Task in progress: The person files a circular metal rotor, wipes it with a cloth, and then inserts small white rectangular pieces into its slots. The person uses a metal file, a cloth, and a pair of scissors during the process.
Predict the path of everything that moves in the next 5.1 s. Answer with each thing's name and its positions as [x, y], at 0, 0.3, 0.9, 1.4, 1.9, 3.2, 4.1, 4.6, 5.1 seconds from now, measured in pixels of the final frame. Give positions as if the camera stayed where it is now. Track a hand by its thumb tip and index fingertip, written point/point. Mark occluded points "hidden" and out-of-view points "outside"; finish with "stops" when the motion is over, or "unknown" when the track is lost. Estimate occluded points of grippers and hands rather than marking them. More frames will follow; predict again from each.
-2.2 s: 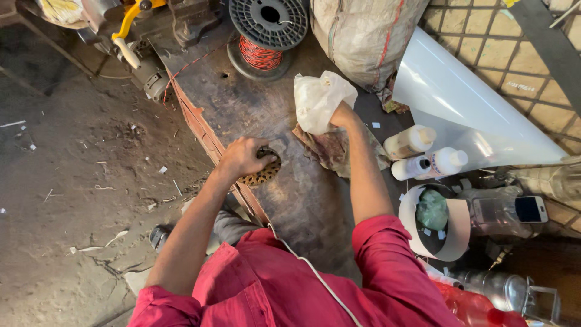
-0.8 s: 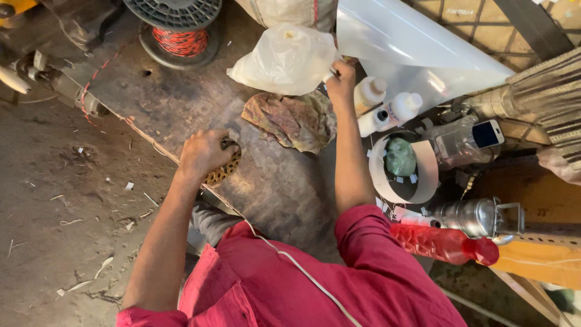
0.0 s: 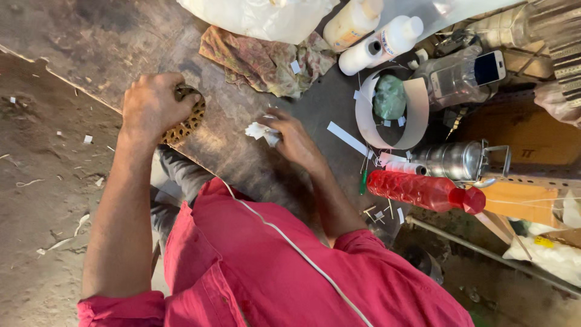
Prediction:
stained cloth rag: [268, 64] [268, 64] [262, 62] [269, 60] [266, 30] [268, 42] stops
small white rectangular piece: hidden hidden hidden hidden hidden hidden [207, 138] [203, 154] [206, 159]
left hand: [197, 98]/[182, 86] [196, 99]/[183, 89] [196, 98]/[182, 92] [198, 100]/[183, 85] [197, 94]/[185, 84] [221, 126]/[222, 114] [208, 150]/[204, 133] [205, 164]/[197, 150] [209, 172]/[204, 162]
right hand: [279, 139]/[260, 119] [294, 130]/[276, 109] [299, 68]/[299, 55] [268, 104]/[262, 86] [286, 54]/[285, 39] [195, 104]/[174, 93] [229, 127]/[212, 108] [219, 169]/[208, 155] [221, 171]/[213, 160]

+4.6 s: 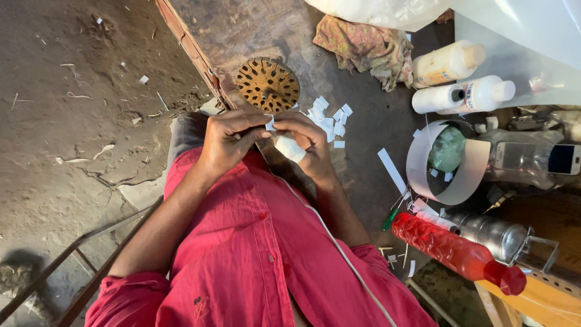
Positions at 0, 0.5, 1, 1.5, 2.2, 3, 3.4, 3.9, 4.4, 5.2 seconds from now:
small white rectangular piece: [270, 124] [269, 129] [273, 135] [269, 139] [275, 140] [254, 93] [274, 81] [277, 79] hidden hidden
left hand: [266, 134]/[266, 118] [268, 142]/[268, 131] [269, 148]/[271, 139] [266, 150]/[268, 139] [270, 154]/[273, 141] [255, 103]/[253, 95] [275, 90]/[273, 81] [276, 90]/[277, 82] [280, 83]/[276, 82] [282, 84]/[275, 82]
right hand: [278, 144]/[274, 126] [276, 146]/[273, 133] [278, 148]/[279, 137] [275, 152]/[276, 139] [282, 152]/[281, 140] [294, 87]/[286, 65] [306, 80]/[287, 63] [299, 87]/[287, 63] [299, 88]/[287, 65] unknown

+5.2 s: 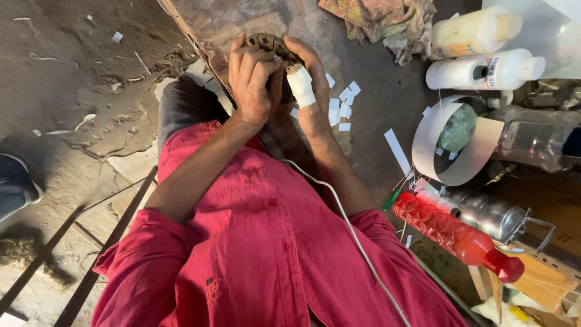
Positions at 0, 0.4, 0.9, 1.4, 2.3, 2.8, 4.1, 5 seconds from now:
round slotted metal rotor: [269, 62] [272, 66] [274, 72] [273, 70] [276, 73] [283, 76] [288, 105] [291, 99]
small white rectangular piece: hidden [277, 67] [281, 68] [282, 68] [285, 68] [288, 71] hidden hidden
left hand: [284, 64]/[277, 63] [279, 76]/[276, 71] [281, 78]/[280, 68] [276, 76]/[282, 63] [281, 76]/[279, 63] [288, 79]/[296, 42] [288, 114]/[296, 75] [291, 117]/[308, 110]

